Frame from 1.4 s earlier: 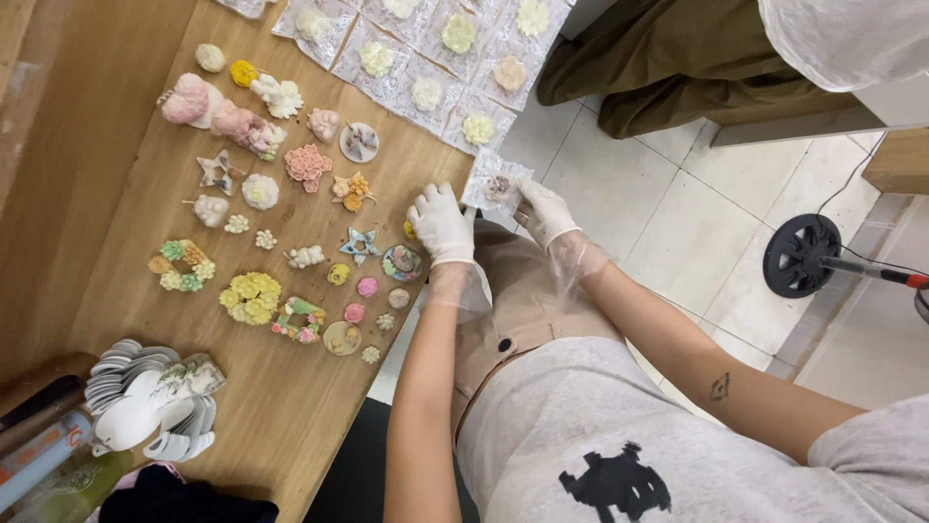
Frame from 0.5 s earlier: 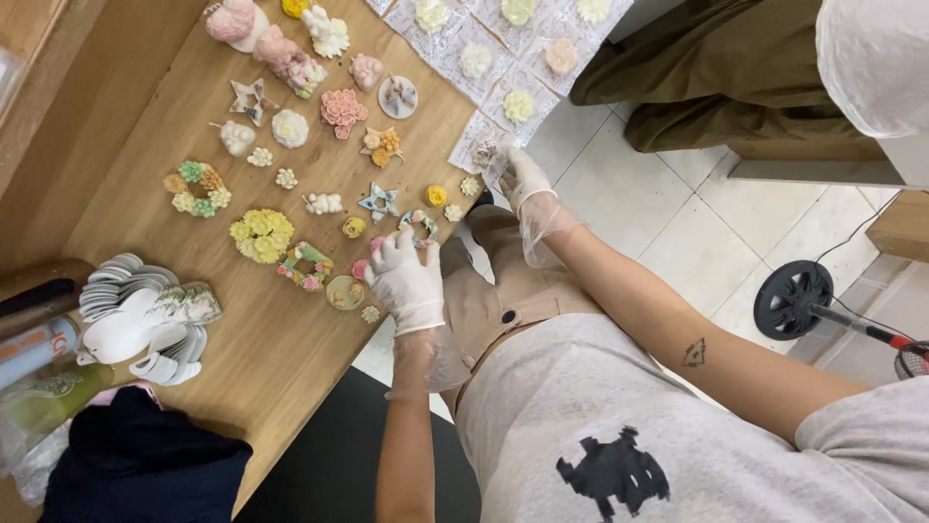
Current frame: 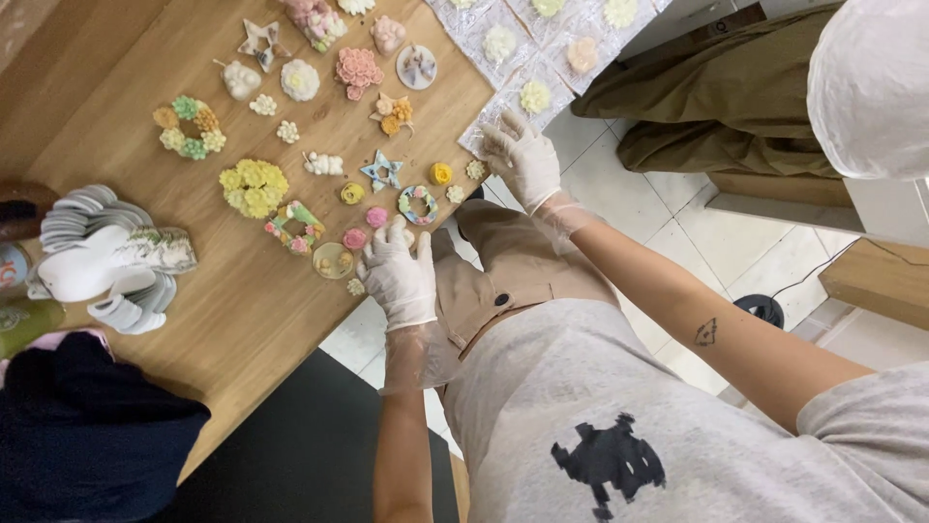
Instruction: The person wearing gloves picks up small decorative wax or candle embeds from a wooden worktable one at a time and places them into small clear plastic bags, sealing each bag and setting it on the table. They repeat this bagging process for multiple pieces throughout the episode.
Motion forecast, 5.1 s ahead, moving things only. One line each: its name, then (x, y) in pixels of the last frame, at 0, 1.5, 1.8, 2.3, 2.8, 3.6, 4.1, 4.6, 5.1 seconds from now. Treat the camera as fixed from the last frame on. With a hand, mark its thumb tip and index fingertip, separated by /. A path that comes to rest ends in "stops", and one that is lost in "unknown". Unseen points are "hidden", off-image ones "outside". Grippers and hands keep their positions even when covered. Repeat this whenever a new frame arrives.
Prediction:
small cream wax flower: (475, 170) (352, 144) (345, 135) (348, 144) stops
round gray-white wax disc: (417, 65) (417, 65) (417, 65) (411, 62) (410, 50) (323, 101) (328, 121) stops
small pale pink wax figure: (386, 33) (386, 33) (386, 33) (386, 33) (386, 33) (386, 33) (386, 33) (388, 39) (282, 43)
left hand: (428, 239)/(401, 219) (399, 289)/(365, 294) (394, 289)/(360, 296) (404, 279)/(370, 282) (409, 290)/(379, 295) (409, 295)/(382, 301) (406, 295)/(379, 302) (401, 289)/(374, 298) (403, 273)/(374, 281)
right hand: (494, 163)/(484, 128) (353, 146)/(352, 104) (352, 130)/(340, 90) (416, 76)/(421, 41) (414, 51)/(413, 39) (344, 99)/(336, 79) outside (386, 49)/(385, 17) (301, 33)/outside

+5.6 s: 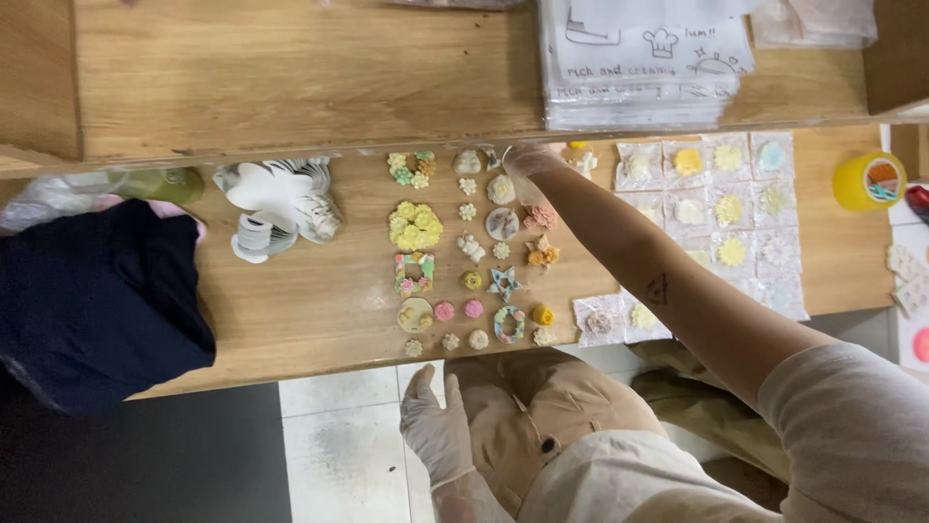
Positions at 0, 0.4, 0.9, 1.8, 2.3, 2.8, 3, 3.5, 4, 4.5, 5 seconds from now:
white sculpted wax figure: (582, 161) (558, 184) (559, 167) hidden hidden (469, 122) stops
bright yellow wax flower: (576, 145) hidden hidden hidden hidden (605, 123) (517, 211) (457, 251) (451, 252) (461, 263) (461, 263)
round cream wax piece: (592, 119) (592, 119) (592, 119) (592, 119) (592, 119) (592, 119) (592, 119) (592, 119) (592, 119) (592, 119) (529, 159)
left hand: (450, 380)/(426, 371) (455, 370)/(431, 359) (456, 364)/(431, 350) (457, 364)/(434, 353) (464, 376)/(442, 361) (456, 384)/(434, 371) (455, 377)/(432, 366) (455, 380)/(431, 371) (458, 380)/(435, 369) stops
right hand: (493, 109)/(499, 82) (560, 195)/(561, 161) (567, 133)/(576, 124) (532, 113)/(543, 92) (560, 139)/(564, 126) (593, 132)/(611, 122) (516, 233)/(516, 210) (461, 267)/(460, 244) (463, 254)/(456, 243) (565, 143)/(564, 126) (591, 112)/(586, 113)

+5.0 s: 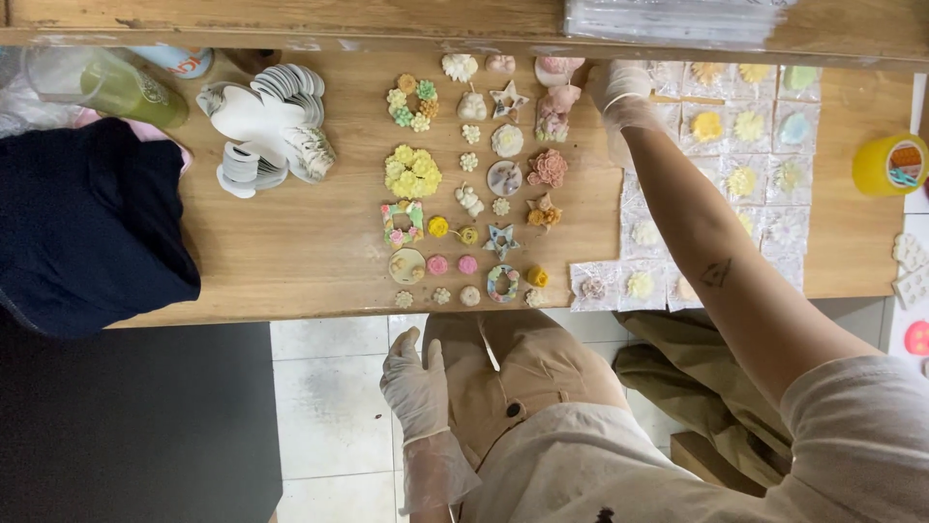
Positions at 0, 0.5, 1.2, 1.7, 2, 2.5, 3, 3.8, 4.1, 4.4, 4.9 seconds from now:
round cream wax piece: (512, 126) (460, 160) (468, 162) stops
small clear printed plastic bag: hidden hidden hidden hidden (826, 107) (856, 124) (925, 285) (718, 406) (758, 417) (764, 493) (753, 436)
left hand: (437, 346)/(414, 332) (443, 338)/(418, 322) (428, 335)/(406, 317) (643, 333)/(653, 294) (759, 310)/(867, 316) (764, 197)/(836, 143) (701, 128)/(723, 48) (671, 375)/(688, 371) (702, 385)/(720, 375) (735, 449)/(757, 440) (723, 420)/(733, 412)
right hand: (587, 79)/(582, 80) (454, 177)/(460, 146) (475, 210)/(474, 190) (690, 135)/(730, 60) (770, 185)/(804, 148) (821, 215)/(822, 195) outside (786, 465)/(832, 462) (802, 498)/(876, 521) outside (775, 497)/(790, 494)

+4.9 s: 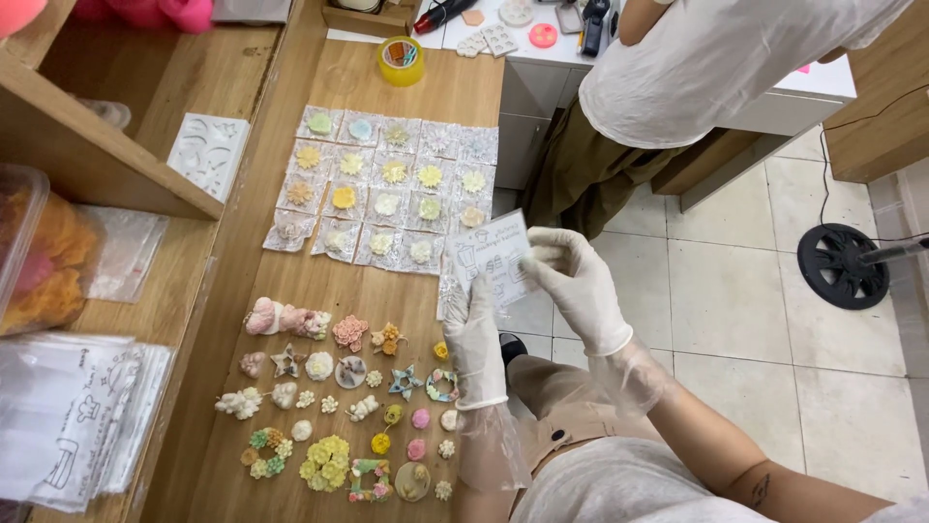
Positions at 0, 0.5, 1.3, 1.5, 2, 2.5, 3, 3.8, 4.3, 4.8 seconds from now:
small clear printed plastic bag: (492, 260) (517, 282) (491, 270) (490, 274) (487, 258) (467, 254) (445, 225) (473, 218) (505, 202) (500, 155)
left hand: (484, 279)/(484, 262) (522, 288)/(522, 272) (495, 282)/(502, 272) (489, 277)/(493, 264) (480, 271)/(487, 259) (460, 255)/(464, 244) (439, 243)/(449, 232) (478, 225)/(474, 203) (485, 211)/(484, 196) (537, 163)/(464, 136)
right hand: (529, 259)/(537, 237) (530, 278)/(521, 256) (501, 276)/(493, 250) (497, 266)/(489, 248) (491, 244)/(484, 207) (494, 225)/(490, 214) (486, 220)/(486, 192) (502, 218)/(497, 203) (543, 168)/(542, 168) (529, 144)/(530, 135)

